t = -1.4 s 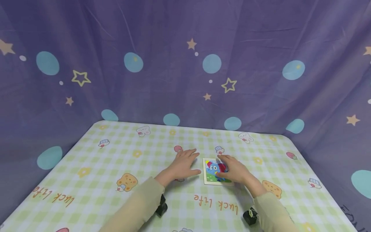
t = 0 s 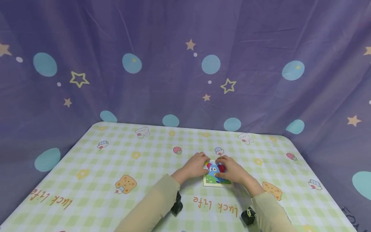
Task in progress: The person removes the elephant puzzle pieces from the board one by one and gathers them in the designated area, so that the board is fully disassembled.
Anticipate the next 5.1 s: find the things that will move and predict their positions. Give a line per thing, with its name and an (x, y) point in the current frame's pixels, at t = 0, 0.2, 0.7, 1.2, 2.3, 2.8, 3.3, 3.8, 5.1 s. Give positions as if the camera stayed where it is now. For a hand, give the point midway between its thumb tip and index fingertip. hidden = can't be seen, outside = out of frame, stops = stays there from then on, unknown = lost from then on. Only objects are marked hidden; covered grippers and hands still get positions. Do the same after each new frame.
left hand: (205, 166) (205, 167) (205, 167) (206, 166) (206, 165) (206, 166) (206, 165) (206, 161) (201, 160)

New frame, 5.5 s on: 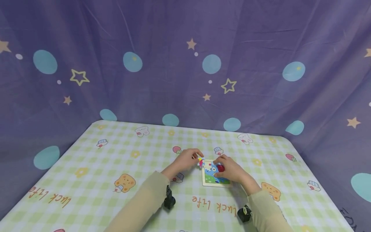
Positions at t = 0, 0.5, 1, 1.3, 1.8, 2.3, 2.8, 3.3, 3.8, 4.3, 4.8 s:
yellow and red elephant-ear puzzle piece: (201, 162) (195, 162) (189, 161) (185, 161) (178, 161) (174, 162) (170, 163) (168, 163) stops
left hand: (197, 158) (191, 158) (185, 158) (181, 158) (174, 158) (170, 159) (167, 160) (165, 159) stops

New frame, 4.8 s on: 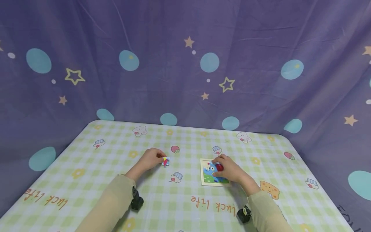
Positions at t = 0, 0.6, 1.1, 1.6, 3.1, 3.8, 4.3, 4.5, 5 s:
left hand: (161, 158) (161, 159) (160, 159) (161, 158) (187, 162) (201, 168) (203, 169) stops

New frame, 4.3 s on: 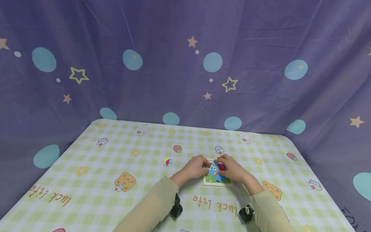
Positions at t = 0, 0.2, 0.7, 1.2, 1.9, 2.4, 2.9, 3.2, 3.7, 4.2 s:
blue elephant-trunk puzzle piece: (210, 171) (210, 171) (210, 171) (210, 171) (210, 170) (210, 170) (209, 168) (207, 168) (199, 168) (193, 167)
left hand: (205, 169) (206, 169) (205, 170) (205, 170) (205, 167) (205, 166) (204, 164) (202, 163) (194, 163) (189, 163)

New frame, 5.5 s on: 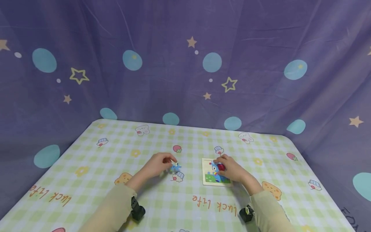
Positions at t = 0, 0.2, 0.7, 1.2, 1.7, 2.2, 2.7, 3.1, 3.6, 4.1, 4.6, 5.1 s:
blue elephant-trunk puzzle piece: (176, 168) (173, 167) (167, 168) (166, 170) (166, 172) stops
left hand: (170, 163) (168, 163) (162, 164) (160, 167) (160, 168) (161, 168) (161, 169) (161, 170) (163, 173) (163, 170) (176, 169) (190, 171)

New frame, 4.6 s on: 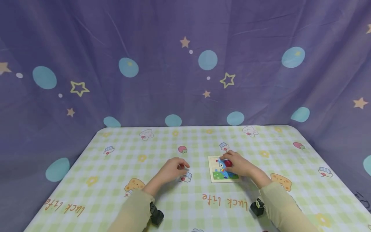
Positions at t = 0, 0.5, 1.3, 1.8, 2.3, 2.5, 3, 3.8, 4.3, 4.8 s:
left hand: (184, 169) (197, 170) (212, 172) stops

